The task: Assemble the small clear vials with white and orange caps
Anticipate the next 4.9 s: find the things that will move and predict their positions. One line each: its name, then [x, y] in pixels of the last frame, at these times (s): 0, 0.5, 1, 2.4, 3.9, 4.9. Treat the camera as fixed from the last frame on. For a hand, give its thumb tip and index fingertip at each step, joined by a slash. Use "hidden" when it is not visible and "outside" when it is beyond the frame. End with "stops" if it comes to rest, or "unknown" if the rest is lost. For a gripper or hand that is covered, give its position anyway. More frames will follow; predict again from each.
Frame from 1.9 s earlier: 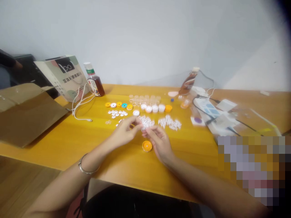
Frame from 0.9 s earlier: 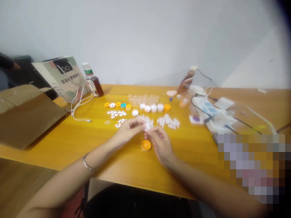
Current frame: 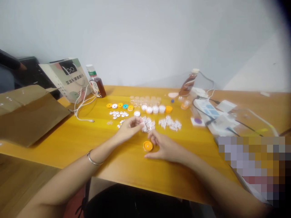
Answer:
orange round base cap: [148, 147] [149, 141] [148, 140] [152, 133] [154, 131] [154, 131]
small white plastic insert: [144, 126] [148, 135] [148, 137] [150, 128] [152, 126] [151, 124]
small clear vial: [132, 102] [132, 102] [132, 102] [134, 101] [152, 123] [153, 123]
left hand: [144, 125]/[143, 124] [149, 135]/[151, 134] [149, 139]/[150, 140] [136, 102]/[133, 100] [149, 126]/[152, 119] [149, 124]/[152, 112]
right hand: [147, 154]/[150, 141] [146, 144]/[149, 140] [146, 144]/[148, 139] [149, 138]/[148, 128] [149, 133]/[151, 136] [150, 132]/[150, 136]

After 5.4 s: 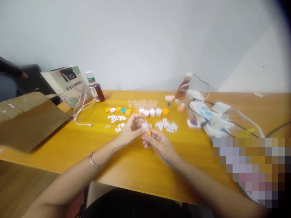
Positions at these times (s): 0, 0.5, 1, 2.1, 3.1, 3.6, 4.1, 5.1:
left hand: [144, 127]/[144, 117] [142, 124]/[146, 116] [146, 129]/[147, 128] [146, 129]/[151, 129] [146, 128]/[145, 127] [149, 134]/[145, 129] [150, 142]/[152, 139] [146, 142]/[148, 142]
right hand: [144, 135]/[145, 138] [143, 134]/[143, 137] [144, 136]/[144, 139] [151, 130]/[143, 134] [147, 130]/[143, 130] [146, 130]/[149, 126] unknown

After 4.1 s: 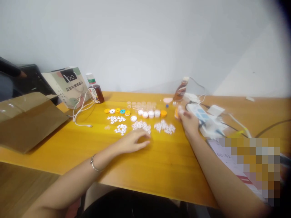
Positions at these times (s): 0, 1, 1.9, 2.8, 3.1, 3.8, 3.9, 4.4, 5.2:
orange disc cap with center hole: [106, 111] [106, 111] [106, 111] [106, 111] [106, 111] [107, 111] [107, 111] [137, 131] [142, 143]
left hand: [148, 142]/[151, 139] [145, 143]/[147, 142] [111, 115]/[112, 116] [144, 144]/[145, 143] [122, 115]/[122, 114] [109, 112]/[107, 110] [109, 112]/[106, 110] [136, 134]/[139, 127] [140, 144]/[145, 136]

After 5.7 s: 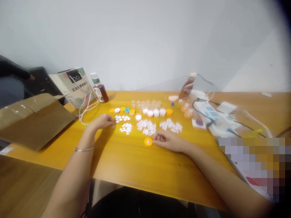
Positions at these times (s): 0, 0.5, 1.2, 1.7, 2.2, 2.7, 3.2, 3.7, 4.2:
tiny metal spring: hidden [113, 124] [126, 123] [148, 132] [148, 132] [150, 133] [148, 138] hidden hidden
left hand: [112, 123]/[112, 124] [113, 125]/[113, 127] [125, 125]/[125, 125] [149, 133]/[147, 133] [149, 133]/[148, 132] [148, 134]/[150, 133] [148, 140]/[148, 139] [148, 142]/[149, 142] [147, 142]/[149, 142]
right hand: [153, 142]/[156, 142] [153, 142]/[155, 142] [154, 139]/[156, 141] [150, 135]/[150, 137] [150, 132]/[151, 135] [150, 132]/[151, 135] [152, 145]/[149, 137] [151, 145]/[149, 140] [151, 145]/[149, 140]

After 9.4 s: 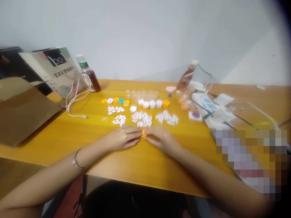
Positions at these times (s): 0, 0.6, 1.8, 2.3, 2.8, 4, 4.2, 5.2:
tiny white plastic piece: hidden hidden hidden hidden [115, 120] [142, 131] [142, 131] hidden
left hand: [137, 141]/[144, 135] [137, 141]/[144, 135] [113, 121]/[114, 121] [114, 122]/[115, 122] [113, 121]/[114, 122] [142, 134]/[143, 135] [141, 135]/[144, 136] [138, 138]/[140, 137]

